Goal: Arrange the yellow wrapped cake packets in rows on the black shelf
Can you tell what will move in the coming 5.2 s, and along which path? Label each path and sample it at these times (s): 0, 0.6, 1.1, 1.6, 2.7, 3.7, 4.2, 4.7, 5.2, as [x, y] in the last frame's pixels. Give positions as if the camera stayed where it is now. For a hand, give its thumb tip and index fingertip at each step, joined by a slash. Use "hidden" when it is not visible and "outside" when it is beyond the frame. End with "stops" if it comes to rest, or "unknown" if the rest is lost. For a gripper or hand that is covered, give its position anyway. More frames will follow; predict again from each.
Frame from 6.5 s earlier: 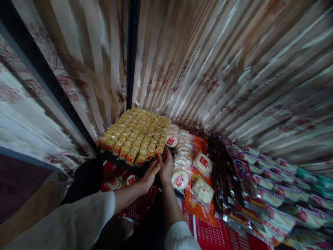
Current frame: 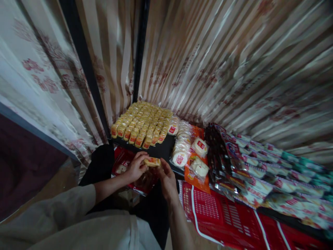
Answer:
yellow wrapped cake packet: [152, 162] [165, 159] [165, 146] [162, 141] stops
yellow wrapped cake packet: hidden hidden hidden hidden hidden hidden hidden [144, 173] [150, 167]
left hand: [145, 166]/[151, 161] [156, 165]/[162, 164] [158, 161]/[164, 154] [157, 157]/[163, 149] [158, 154]/[161, 146] unknown
right hand: [158, 167]/[161, 158] [168, 159]/[171, 155] [167, 146]/[169, 143] [164, 142]/[166, 139] [162, 144]/[164, 140] [136, 177]/[135, 176] unknown

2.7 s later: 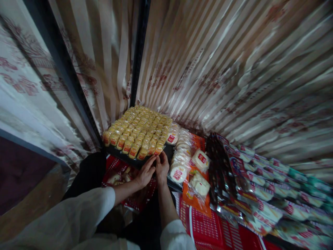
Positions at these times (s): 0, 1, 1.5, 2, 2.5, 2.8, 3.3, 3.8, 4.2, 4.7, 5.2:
yellow wrapped cake packet: hidden hidden hidden [137, 188] [143, 184] [148, 177] [155, 170] [152, 156] [150, 154] stops
right hand: [158, 156]/[161, 151] [128, 191]/[127, 190] unknown

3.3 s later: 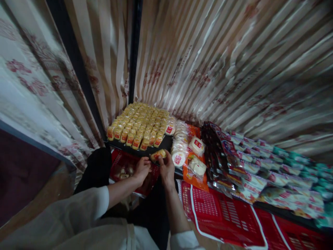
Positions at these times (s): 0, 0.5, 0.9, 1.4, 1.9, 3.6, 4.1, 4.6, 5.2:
yellow wrapped cake packet: [158, 156] [154, 144] [152, 142] stops
yellow wrapped cake packet: hidden hidden hidden hidden hidden hidden hidden [137, 166] [144, 169]
left hand: [150, 164]/[150, 158] [148, 159]/[152, 153] [146, 156]/[151, 149] [146, 153]/[150, 147] [146, 155]/[151, 146] unknown
right hand: [160, 155]/[164, 149] [155, 146]/[158, 142] [154, 147]/[156, 143] [153, 147]/[153, 146] [153, 146]/[153, 146] unknown

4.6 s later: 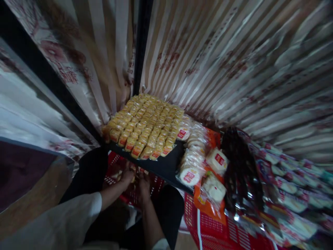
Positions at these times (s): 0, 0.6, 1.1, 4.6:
yellow wrapped cake packet: [136, 176] [142, 191] [168, 170] hidden
left hand: [134, 173]/[135, 164] [144, 190]/[149, 177] [147, 184]/[155, 176] unknown
right hand: [138, 174]/[136, 172] [144, 195]/[147, 185] [170, 176]/[173, 167] [129, 180]/[128, 180]

